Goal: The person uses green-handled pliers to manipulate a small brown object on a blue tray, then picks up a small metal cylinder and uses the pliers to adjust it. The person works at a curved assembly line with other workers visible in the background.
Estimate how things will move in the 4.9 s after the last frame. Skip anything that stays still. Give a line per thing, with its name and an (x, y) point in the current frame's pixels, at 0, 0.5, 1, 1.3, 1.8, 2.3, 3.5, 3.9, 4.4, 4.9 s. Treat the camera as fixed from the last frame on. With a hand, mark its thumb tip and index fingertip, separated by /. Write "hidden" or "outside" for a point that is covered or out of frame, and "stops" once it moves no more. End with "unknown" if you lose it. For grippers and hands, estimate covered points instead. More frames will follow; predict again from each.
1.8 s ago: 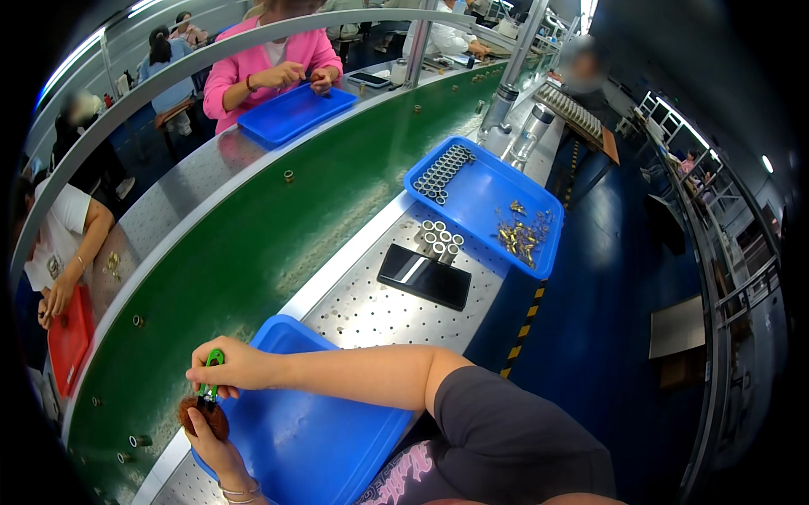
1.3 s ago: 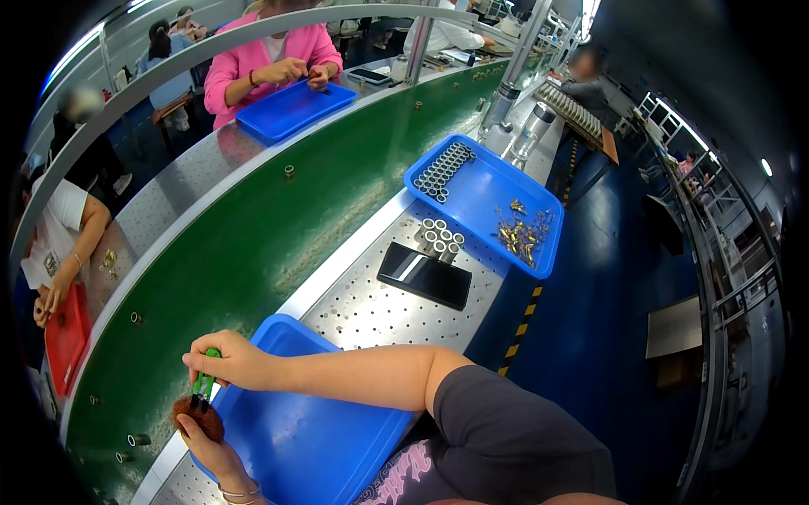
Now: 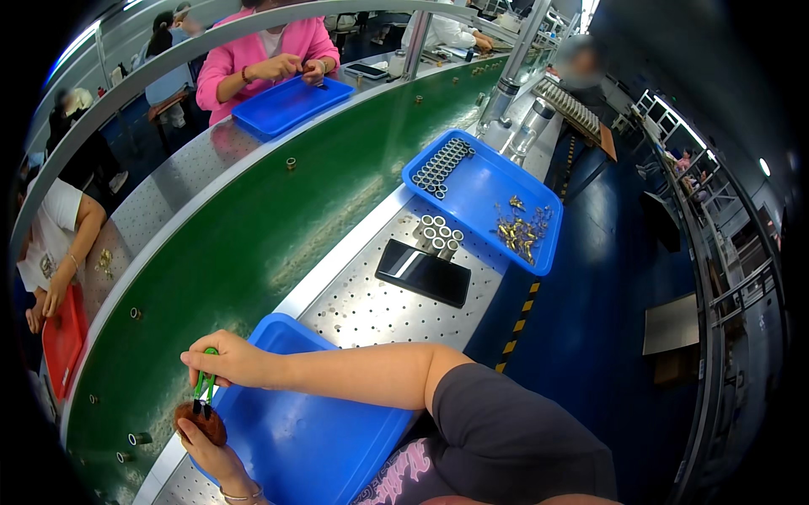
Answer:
left hand: (175, 418)/(191, 406) (175, 419)/(186, 405) (173, 420)/(179, 406) (172, 422)/(180, 406) (154, 425)/(149, 395) (172, 420)/(188, 399) (184, 408)/(200, 400) (188, 405)/(195, 393) stops
right hand: (184, 356)/(203, 383) (187, 350)/(205, 378) (182, 367)/(200, 389) (183, 373)/(200, 391) (182, 367)/(199, 391) (187, 379)/(201, 400) (195, 372)/(204, 390) (196, 367)/(206, 383) (194, 366)/(202, 383) (194, 359)/(203, 377)

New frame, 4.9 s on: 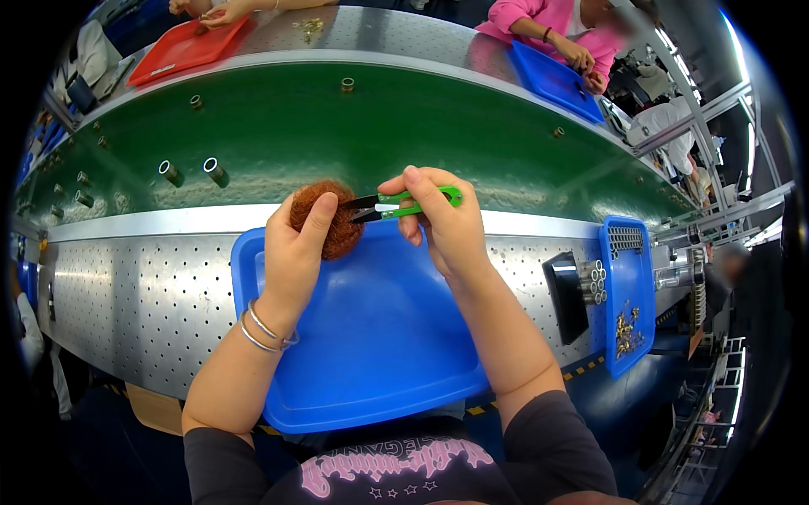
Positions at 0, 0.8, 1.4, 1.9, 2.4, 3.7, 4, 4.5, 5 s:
green-handled snips: (401, 205) (406, 199) (383, 216) (387, 205) (390, 205) (377, 206) stops
brown copper wool ball: (326, 220) (341, 214) (321, 243) (308, 226) (310, 225) (299, 224) (294, 222) stops
left hand: (329, 196)/(339, 195) (294, 183)/(313, 149) (296, 183)/(341, 200) (290, 191)/(318, 198) (296, 192)/(315, 197) (289, 189)/(308, 197) (287, 188)/(304, 192) (277, 185)/(295, 185) (281, 185)/(297, 189)
right hand: (412, 170)/(386, 192) (411, 167)/(386, 191) (376, 186)/(359, 216) (385, 173)/(365, 207) (388, 175)/(368, 200) (378, 177)/(362, 208) (376, 177)/(356, 205) (387, 170)/(362, 203) (383, 171)/(363, 204)

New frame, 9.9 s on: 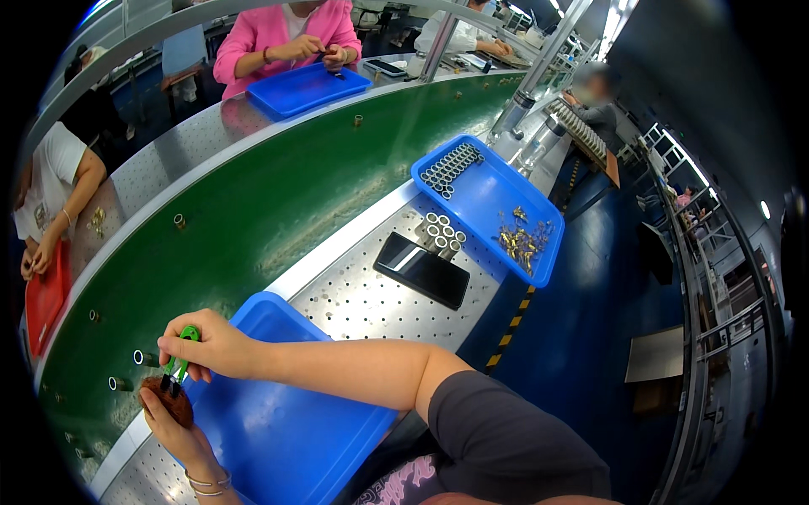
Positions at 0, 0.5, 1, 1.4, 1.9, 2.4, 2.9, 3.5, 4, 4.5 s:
right hand: (162, 342)/(173, 362) (163, 343)/(176, 366) (164, 344)/(174, 366) (164, 341)/(176, 366) (159, 337)/(162, 343) (159, 348)/(160, 341) (159, 350)/(173, 372) (162, 352)/(170, 362) (161, 351)/(174, 363) (162, 352)/(176, 366)

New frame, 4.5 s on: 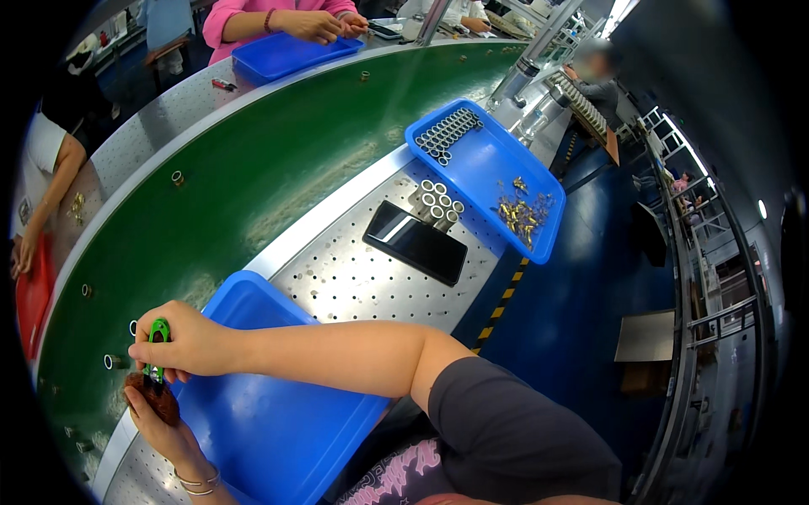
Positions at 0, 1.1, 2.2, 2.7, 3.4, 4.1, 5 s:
green-handled snips: (155, 357) (152, 358) (153, 338) (144, 344) (169, 361) (169, 363) (171, 346)
left hand: (125, 389)/(137, 371) (127, 390)/(135, 370) (116, 396)/(127, 379) (116, 395)/(127, 376) (142, 377)/(153, 364) stops
right hand: (135, 351)/(151, 364) (134, 356)/(147, 369) outside outside (146, 336)/(159, 352) (144, 329)/(166, 354) (148, 320)/(167, 346)

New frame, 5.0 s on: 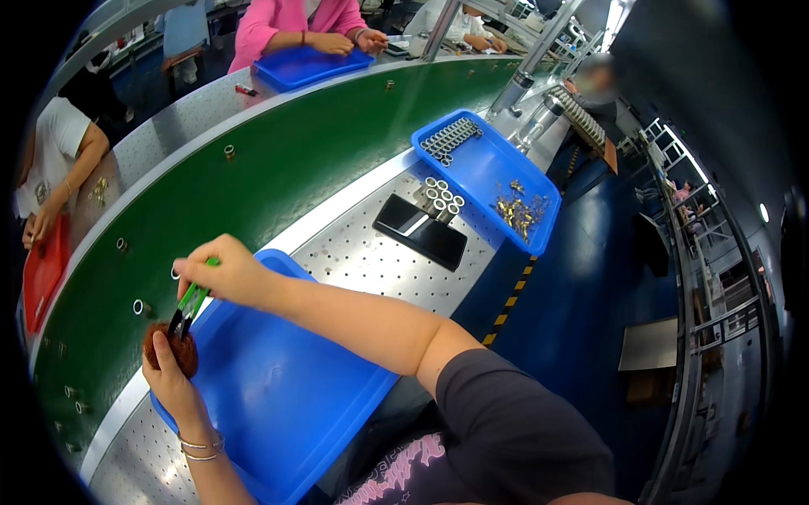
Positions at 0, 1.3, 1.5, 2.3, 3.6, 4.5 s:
green-handled snips: (192, 300) (204, 305) (203, 298) (205, 301) (211, 298) (221, 291)
brown copper wool ball: (171, 350) (185, 340) (184, 338) (186, 339) (189, 338) (196, 322)
left hand: (153, 333)/(165, 325) (171, 327)/(181, 321) (172, 326)/(180, 319) (171, 325)/(182, 320) (171, 325)/(185, 318) (190, 317)/(191, 314)
right hand: (175, 272)/(187, 302) (187, 274)/(196, 299) (189, 271)/(198, 295) (191, 277)/(202, 299) (197, 270)/(208, 290) (219, 295)/(229, 300)

